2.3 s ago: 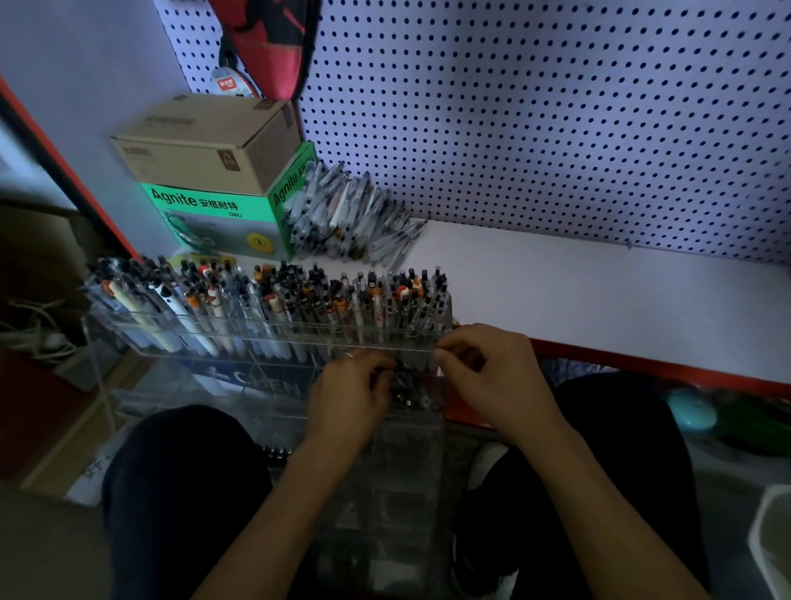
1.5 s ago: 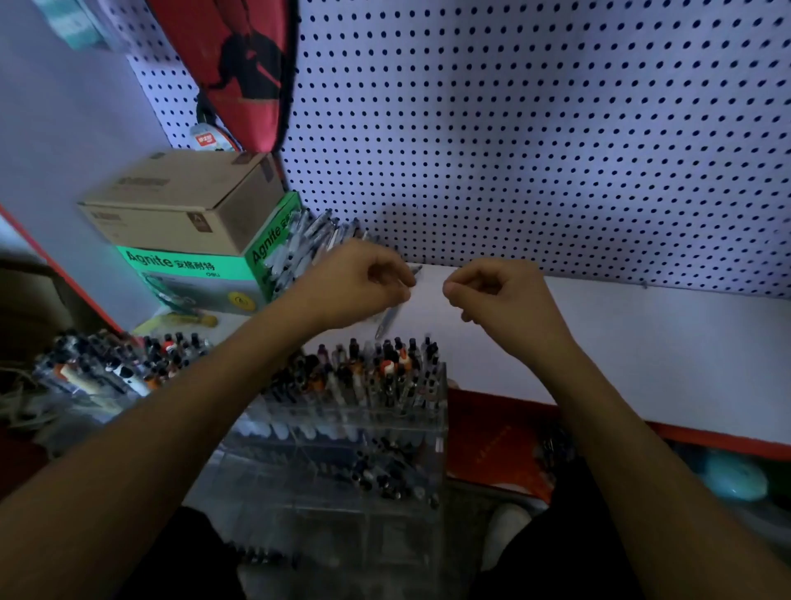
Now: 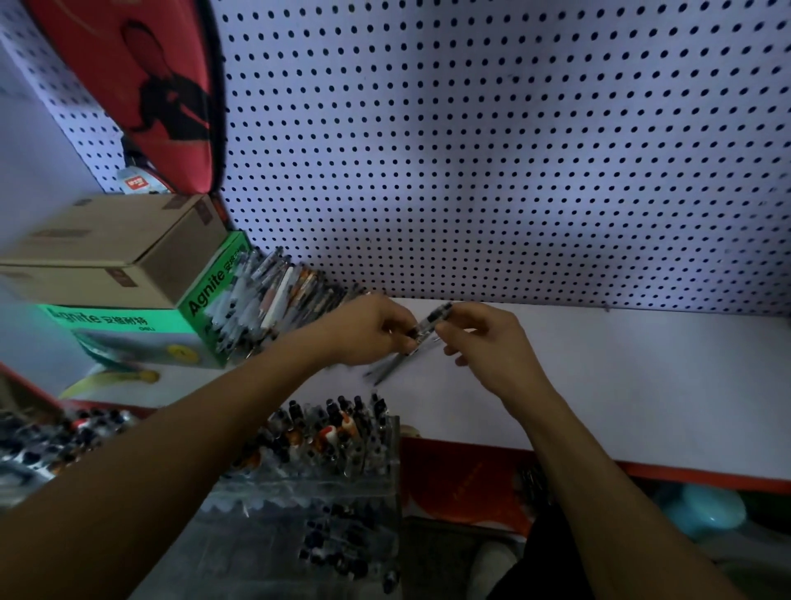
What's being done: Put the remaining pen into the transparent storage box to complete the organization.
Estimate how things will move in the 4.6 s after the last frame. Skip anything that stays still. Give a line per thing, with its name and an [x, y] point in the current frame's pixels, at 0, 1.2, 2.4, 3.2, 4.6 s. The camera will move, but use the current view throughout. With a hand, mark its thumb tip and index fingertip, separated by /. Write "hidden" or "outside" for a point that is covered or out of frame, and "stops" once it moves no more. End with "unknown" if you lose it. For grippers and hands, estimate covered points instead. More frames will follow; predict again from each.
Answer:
clear pen with black top: [398, 355] [289, 529] [338, 535] hidden hidden
clear pen with black top: [418, 336] [395, 497] [367, 548] hidden hidden
left hand: [413, 340]/[413, 347] [297, 533]/[306, 506] [335, 534]/[347, 511] [324, 558]/[325, 507] [348, 330]/[355, 324]
right hand: [441, 322]/[437, 311] [396, 481]/[395, 465] [372, 536]/[371, 536] [347, 553]/[343, 509] [391, 328]/[392, 322]

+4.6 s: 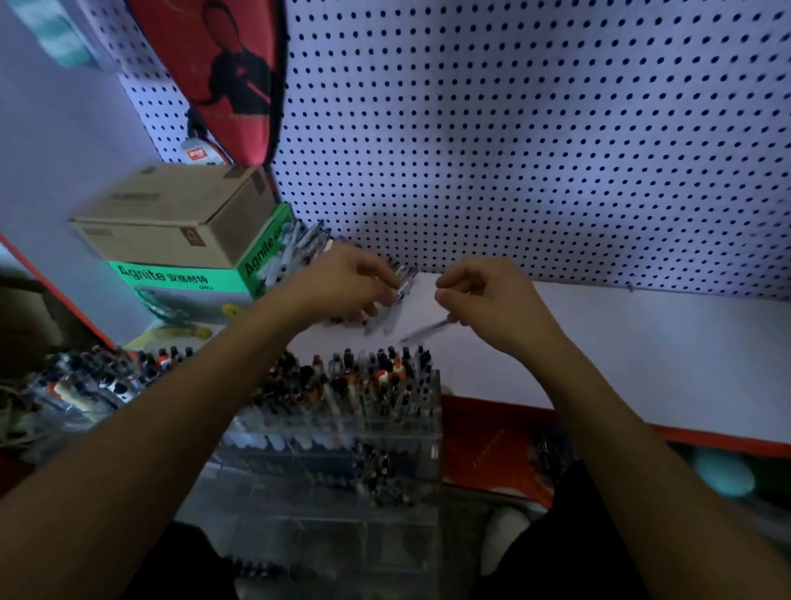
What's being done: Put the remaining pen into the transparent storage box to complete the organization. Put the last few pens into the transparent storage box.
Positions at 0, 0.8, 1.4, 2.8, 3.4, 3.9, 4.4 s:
clear pen with black top: [429, 329] [475, 326] [474, 296] hidden hidden hidden hidden
clear gel pen: hidden [419, 293] [418, 261] hidden hidden hidden hidden
clear pen with black top: hidden hidden [406, 309] [406, 309] [406, 309] [428, 308] [466, 285]
clear gel pen: hidden hidden hidden hidden hidden [427, 304] [461, 271]
left hand: [395, 291]/[401, 287] [414, 302]/[408, 295] [422, 263]/[420, 269] [378, 394]/[385, 384] [400, 306]/[393, 301] [417, 319]/[410, 306] [461, 292]/[457, 295]
right hand: [436, 290]/[436, 285] [472, 324]/[475, 326] [473, 289]/[468, 290] [454, 396]/[448, 385] [478, 310]/[480, 308] [494, 312]/[493, 308] [495, 292]/[492, 278]

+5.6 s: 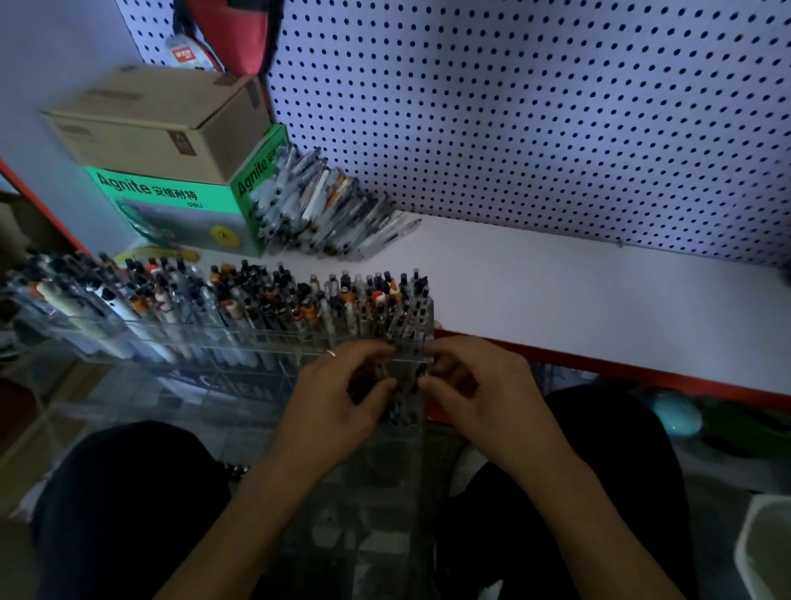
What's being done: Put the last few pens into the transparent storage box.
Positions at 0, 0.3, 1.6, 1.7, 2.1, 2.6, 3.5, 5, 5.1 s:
white gel pen: [391, 236] [391, 236] [391, 236] [397, 236] [408, 232] [471, 234] [420, 378] hidden hidden
clear pen with orange band: hidden hidden hidden hidden [415, 224] [469, 182] [360, 385] hidden hidden
left hand: [393, 381]/[396, 348] [383, 386]/[395, 375] [389, 238]/[387, 229] [394, 245]/[392, 234] [406, 233]/[405, 239] [461, 207]/[474, 225] [376, 386]/[375, 377] [387, 411]/[341, 365] [384, 414]/[345, 366]
right hand: [418, 380]/[416, 349] [426, 372]/[424, 358] [470, 234]/[469, 234] [472, 236]/[473, 238] [476, 236]/[476, 244] [523, 202]/[505, 208] [413, 390]/[412, 378] [400, 421]/[405, 358] [392, 425]/[402, 360]

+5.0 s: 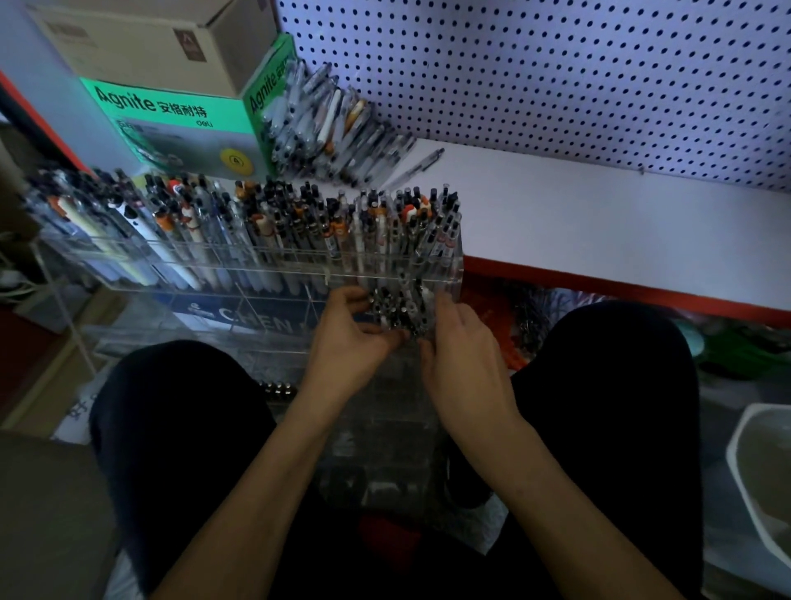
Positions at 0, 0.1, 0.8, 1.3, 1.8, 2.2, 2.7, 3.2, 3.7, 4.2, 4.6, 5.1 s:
clear pen with black clip: [414, 169] [414, 169] [414, 169] [414, 169] [414, 169] [414, 169] [414, 169] [420, 162] [424, 166] [467, 100] [518, 130] [406, 277]
clear pen with black top: hidden hidden hidden hidden hidden hidden hidden hidden [426, 170] [473, 106] [529, 155] [488, 273]
left hand: [415, 329]/[367, 288] [412, 332]/[370, 289] [389, 322]/[381, 276] [400, 326]/[392, 285] [381, 307]/[385, 291] [428, 198]/[439, 180] [409, 160]/[401, 154] [417, 170]/[404, 160] [413, 174]/[411, 169] [471, 106]/[475, 110] [523, 157]/[524, 156] [414, 291]/[422, 268]
right hand: [428, 337]/[433, 277] [420, 340]/[429, 279] [423, 329]/[433, 279] [435, 335]/[440, 325] [442, 329]/[458, 333] [471, 208]/[479, 203] [473, 141]/[481, 141] [498, 163]/[505, 165] [510, 157]/[516, 160] [549, 134]/[540, 140] [556, 123]/[544, 120] [498, 253]/[502, 239]

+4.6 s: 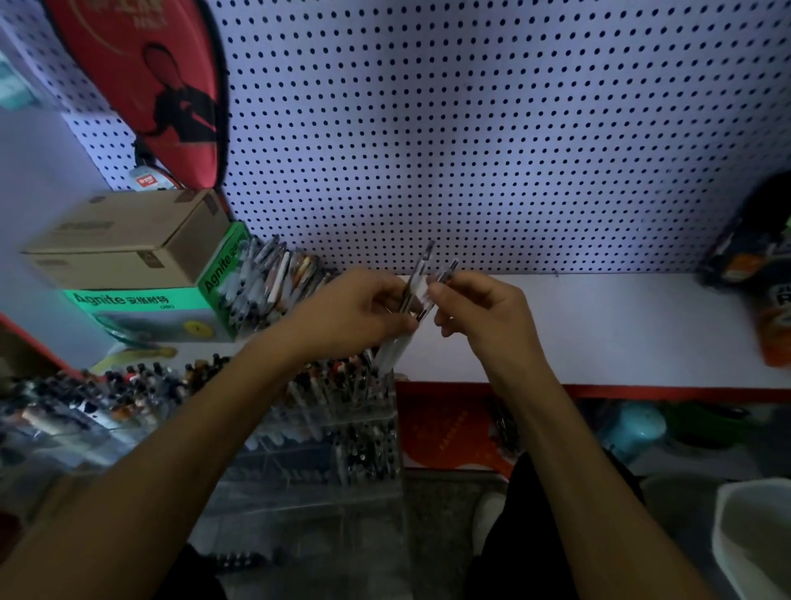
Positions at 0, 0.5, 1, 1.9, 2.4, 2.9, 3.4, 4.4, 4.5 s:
clear pen with black clip: [408, 297] [337, 432] [332, 451] hidden hidden hidden hidden hidden hidden
clear pen with black top: [421, 313] [405, 421] [384, 449] hidden hidden hidden hidden hidden hidden
clear pen with black top: hidden hidden hidden hidden hidden hidden [350, 296] [356, 271] [361, 260]
left hand: [417, 317]/[419, 313] [348, 443]/[351, 422] [342, 461]/[327, 470] [346, 466]/[341, 445] [342, 308]/[344, 304] [340, 308]/[332, 308] [343, 305]/[337, 303] [362, 271]/[354, 287] [368, 259]/[361, 277]
right hand: [436, 288]/[427, 286] [410, 401]/[411, 388] [379, 460]/[396, 465] [383, 452]/[380, 429] [376, 299]/[378, 296] [396, 302]/[400, 298] [408, 296]/[411, 292] [413, 298]/[417, 298] [417, 291]/[419, 293]

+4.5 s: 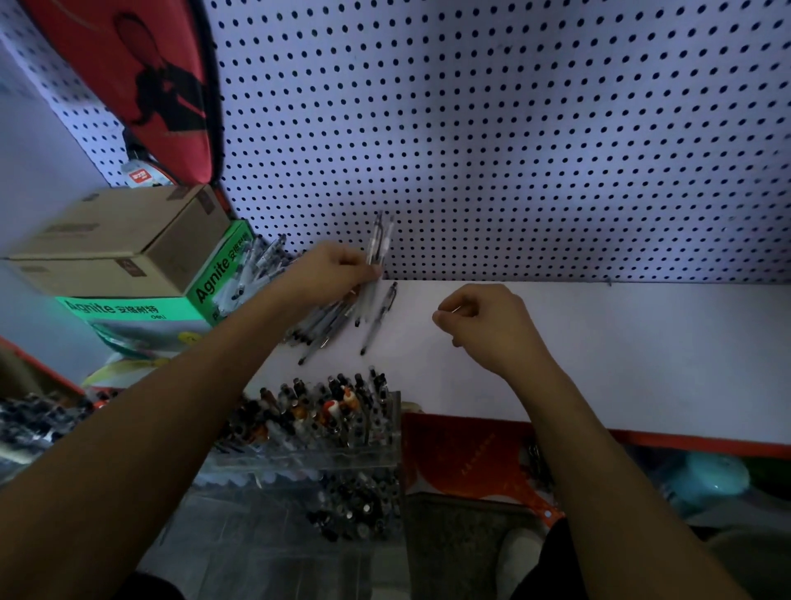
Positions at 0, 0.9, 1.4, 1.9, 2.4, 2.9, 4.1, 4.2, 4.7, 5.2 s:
clear pen with black top: [370, 268] [334, 444] [309, 515] [320, 518] [346, 515] hidden hidden hidden hidden hidden
translucent gel pen: [379, 270] [415, 431] [392, 525] [376, 515] [369, 516] hidden hidden hidden hidden hidden
left hand: [378, 268]/[370, 287] [353, 469]/[346, 426] [325, 523]/[322, 533] [324, 511]/[320, 491] [349, 521]/[346, 500] [335, 517]/[340, 500] [314, 506]/[312, 485] [298, 475]/[303, 460] [362, 316]/[359, 321] [383, 323]/[361, 305]
right hand: [434, 308]/[436, 310] [428, 382]/[429, 384] [390, 504]/[400, 481] [365, 514]/[383, 500] [362, 514]/[376, 519] [369, 527]/[383, 515] [388, 479]/[385, 479] [390, 448]/[386, 453] [389, 300]/[391, 308] [410, 316]/[420, 305]

